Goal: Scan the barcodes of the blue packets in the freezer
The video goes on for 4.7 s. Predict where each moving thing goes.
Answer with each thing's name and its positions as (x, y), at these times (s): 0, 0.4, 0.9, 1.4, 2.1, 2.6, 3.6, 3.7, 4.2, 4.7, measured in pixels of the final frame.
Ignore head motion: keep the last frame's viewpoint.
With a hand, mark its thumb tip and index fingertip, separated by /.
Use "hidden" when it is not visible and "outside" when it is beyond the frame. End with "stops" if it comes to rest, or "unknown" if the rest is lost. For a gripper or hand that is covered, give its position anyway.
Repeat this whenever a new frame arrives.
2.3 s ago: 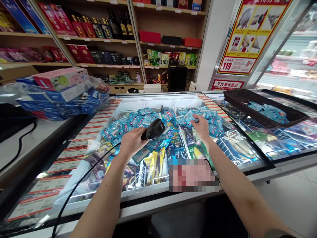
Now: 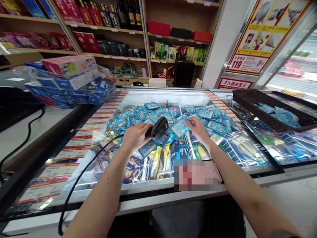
black corded barcode scanner: (158, 128) (161, 128) (164, 131) (164, 131) (160, 127) (155, 124) (153, 124) (154, 125) (156, 127) (162, 127)
small blue packet: (180, 127) (181, 121) (181, 121) (181, 121) (199, 115) hidden hidden hidden hidden hidden
left hand: (151, 135)/(152, 128) (153, 135)/(155, 128) (155, 137)/(158, 130) (156, 137)/(158, 131) (152, 135)/(154, 127) (149, 132)/(149, 124) (147, 132)/(147, 125) (147, 132)/(148, 125) (149, 133)/(150, 127) (155, 134)/(156, 127)
right hand: (185, 123)/(186, 122) (187, 123)/(190, 121) (186, 123)/(189, 121) (187, 123)/(189, 120) (197, 118)/(202, 111) (186, 129)/(182, 125) (182, 137)/(178, 127) (184, 133)/(178, 130) (181, 136)/(177, 127) (180, 136)/(183, 128)

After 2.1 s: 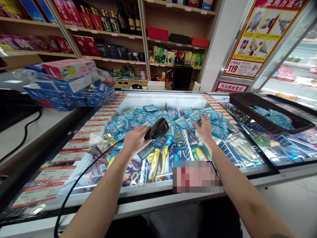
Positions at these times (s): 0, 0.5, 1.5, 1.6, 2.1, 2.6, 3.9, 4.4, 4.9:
black corded barcode scanner: (158, 129) (154, 126) (151, 127) (152, 127) (155, 129) (160, 129) (164, 131) (164, 131) (160, 128)
small blue packet: hidden hidden hidden (174, 130) (174, 130) (179, 132) (184, 120) (183, 120) (202, 116)
left hand: (150, 137)/(152, 129) (148, 134)/(148, 127) (146, 134)/(146, 127) (146, 134)/(147, 127) (147, 135)/(148, 129) (154, 136)/(154, 130) (156, 137)/(158, 131) (157, 138)/(158, 131) (153, 136)/(154, 129)
right hand: (195, 120)/(200, 113) (184, 131)/(180, 127) (180, 139)/(176, 129) (182, 135)/(176, 132) (179, 138)/(175, 129) (178, 138)/(181, 130) (191, 124)/(191, 119) (191, 124)/(190, 120) (199, 119)/(202, 117)

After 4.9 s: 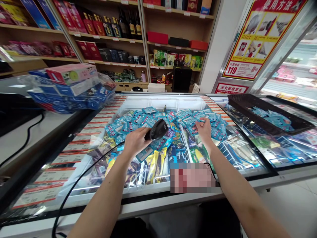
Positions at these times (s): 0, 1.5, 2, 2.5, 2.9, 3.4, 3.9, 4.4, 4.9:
black corded barcode scanner: (158, 130) (148, 125) (151, 127) (151, 127) (152, 128) (158, 133) (161, 134) stops
small blue packet: hidden hidden (168, 127) (170, 126) (176, 126) (181, 123) stops
left hand: (151, 138)/(152, 131) (143, 133)/(142, 127) (145, 135)/(144, 128) (145, 136)/(145, 129) (145, 136)/(145, 130) (151, 139)/(152, 132) (153, 140)/(156, 134) stops
right hand: (197, 121)/(200, 119) (173, 133)/(167, 127) (174, 130)/(170, 128) (172, 130)/(171, 119) (176, 129)/(179, 121) (188, 125)/(188, 122) (190, 126)/(189, 125) stops

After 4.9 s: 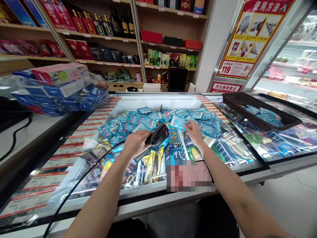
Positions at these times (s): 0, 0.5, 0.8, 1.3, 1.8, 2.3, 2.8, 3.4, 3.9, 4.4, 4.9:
black corded barcode scanner: (158, 136) (159, 135) (156, 135) (152, 135) (144, 143) (144, 147) (144, 148) (152, 148) (154, 147) stops
small blue packet: (178, 123) (178, 123) (183, 119) (187, 121) (189, 123) hidden hidden hidden hidden hidden hidden
left hand: (149, 142)/(152, 135) (150, 142)/(153, 135) (148, 141)/(151, 134) (144, 143)/(146, 135) (135, 152)/(140, 141) (134, 156)/(137, 146) (134, 156)/(137, 147) (142, 157)/(145, 147) (144, 156)/(147, 146) stops
right hand: (185, 126)/(185, 124) (185, 125)/(185, 122) (190, 122)/(191, 116) (195, 124)/(192, 122) (193, 126)/(195, 124) (176, 136)/(175, 135) (162, 146)/(167, 137) (177, 133)/(178, 128) stops

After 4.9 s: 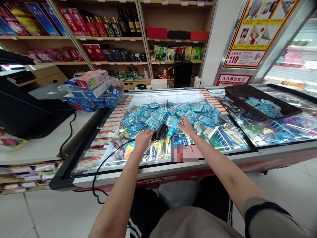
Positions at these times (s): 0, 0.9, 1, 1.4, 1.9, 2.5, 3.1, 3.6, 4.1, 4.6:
black corded barcode scanner: (160, 132) (155, 130) (153, 130) (151, 131) (151, 127) (152, 130) (155, 131) (159, 131) stops
small blue packet: (172, 122) (188, 122) (186, 123) hidden hidden hidden hidden hidden hidden hidden
left hand: (155, 139)/(156, 133) (150, 138)/(150, 131) (147, 138)/(148, 131) (145, 139)/(146, 132) (146, 136)/(145, 129) (146, 138)/(146, 131) (150, 138)/(150, 131) (154, 138)/(154, 131) stops
right hand: (178, 124)/(180, 120) (194, 120)/(193, 117) (186, 123)/(184, 121) (167, 133)/(166, 132) (161, 137)/(157, 133) (166, 135)/(167, 121) unknown

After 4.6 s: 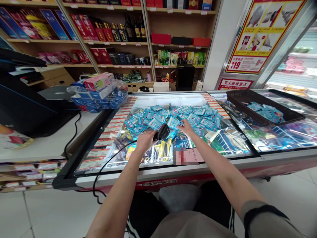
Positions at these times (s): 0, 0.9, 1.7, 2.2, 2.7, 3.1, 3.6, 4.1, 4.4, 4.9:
black corded barcode scanner: (162, 133) (158, 132) (151, 135) (160, 131) (164, 130) stops
small blue packet: hidden hidden (159, 122) (175, 120) (173, 120) (174, 119) (174, 119) (174, 119) (178, 118) (184, 115)
left hand: (157, 139)/(157, 133) (153, 139)/(153, 132) (145, 142)/(146, 135) (155, 138)/(155, 132) (159, 136)/(159, 130) (160, 136)/(160, 130) (160, 134)/(159, 130) (160, 134)/(159, 130) stops
right hand: (177, 126)/(180, 122) (177, 123)/(175, 120) (164, 125)/(167, 123) (182, 120)/(181, 117) (180, 123)/(176, 123) (180, 124)/(176, 123) (180, 124)/(177, 122) (180, 124)/(177, 122) (180, 123)/(180, 120) (187, 120)/(188, 118)

